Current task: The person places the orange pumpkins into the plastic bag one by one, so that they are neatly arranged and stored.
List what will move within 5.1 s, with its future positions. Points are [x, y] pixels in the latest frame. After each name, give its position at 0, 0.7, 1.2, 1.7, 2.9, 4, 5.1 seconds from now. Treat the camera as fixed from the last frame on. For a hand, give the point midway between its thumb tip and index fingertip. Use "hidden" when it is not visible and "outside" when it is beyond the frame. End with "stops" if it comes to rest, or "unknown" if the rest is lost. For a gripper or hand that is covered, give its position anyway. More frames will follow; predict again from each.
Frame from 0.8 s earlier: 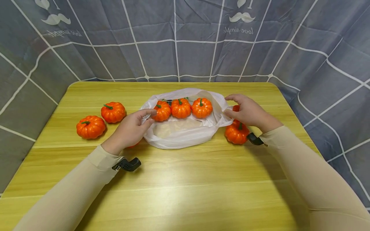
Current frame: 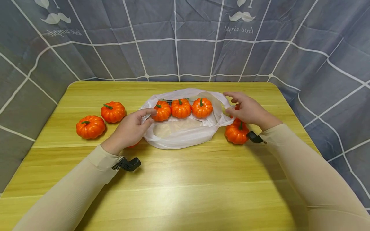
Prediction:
small orange pumpkin: [238, 107] [238, 107] [241, 111] [242, 110] [169, 119] [166, 128] [167, 128]
right hand: [223, 102] [238, 100] [240, 109] [240, 109] [168, 118] [164, 126] [172, 124]

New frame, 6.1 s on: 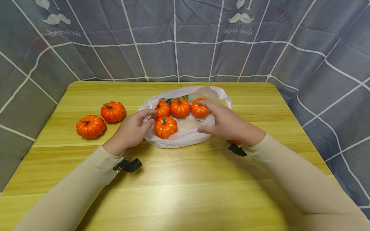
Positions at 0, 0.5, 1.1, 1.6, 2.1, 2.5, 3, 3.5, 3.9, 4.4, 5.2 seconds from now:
small orange pumpkin: [234, 141] [234, 141] [234, 141] [234, 141] [234, 141] [236, 126] [197, 102] [187, 117] [184, 124] stops
right hand: [195, 117] [212, 113] [220, 111] [216, 120] [219, 116] [231, 125] [193, 102] [183, 118] [180, 123] [178, 123] [198, 93]

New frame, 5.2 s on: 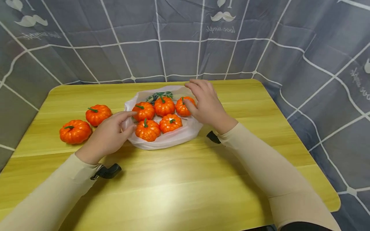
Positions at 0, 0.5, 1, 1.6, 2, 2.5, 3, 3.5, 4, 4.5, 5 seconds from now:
small orange pumpkin: [101, 138] [101, 138] [115, 140] [115, 141] [111, 137] [134, 110] [187, 111] [197, 117] [197, 119] [196, 122] [194, 122]
left hand: [134, 120] [123, 124] [115, 135] [115, 138] [110, 132] [133, 106] [187, 107] [196, 114] [196, 116] [195, 120] [192, 122]
right hand: [184, 93] [199, 98] [205, 95] [204, 97] [204, 98] [202, 99] stops

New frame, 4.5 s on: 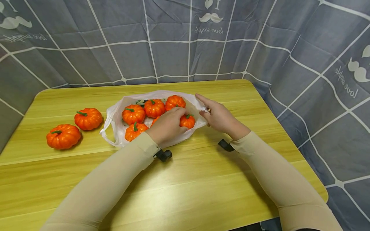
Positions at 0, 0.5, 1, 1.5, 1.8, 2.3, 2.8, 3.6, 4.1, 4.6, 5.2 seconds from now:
small orange pumpkin: [64, 137] [64, 137] [64, 137] [64, 137] [64, 137] [66, 135] [64, 135] [65, 134] [66, 110] [108, 103] [141, 109]
left hand: [186, 120] [183, 122] [178, 119] [128, 105] [85, 109] [68, 129] [69, 131] [71, 129] [74, 107] [115, 101] [146, 108]

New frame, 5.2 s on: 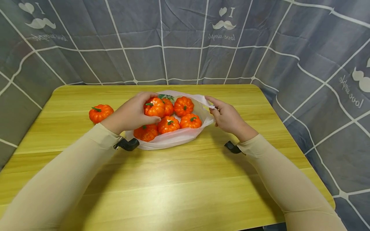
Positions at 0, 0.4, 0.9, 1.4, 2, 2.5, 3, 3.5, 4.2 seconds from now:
left hand: [157, 107] [161, 109] [161, 110] [161, 109] [161, 109] [159, 106] [157, 108] [146, 98] [99, 94]

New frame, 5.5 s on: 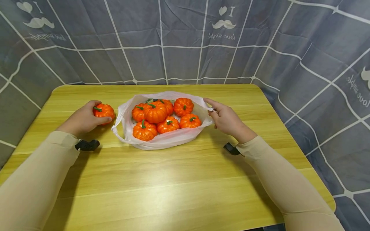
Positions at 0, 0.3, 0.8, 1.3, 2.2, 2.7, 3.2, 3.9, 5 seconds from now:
small orange pumpkin: [103, 114] [103, 108] [110, 90] [150, 97] [185, 108] [187, 110] [185, 109] [185, 109] hidden
left hand: [103, 110] [103, 105] [112, 87] [153, 95] [186, 106] [186, 110] [185, 111] [183, 108] unknown

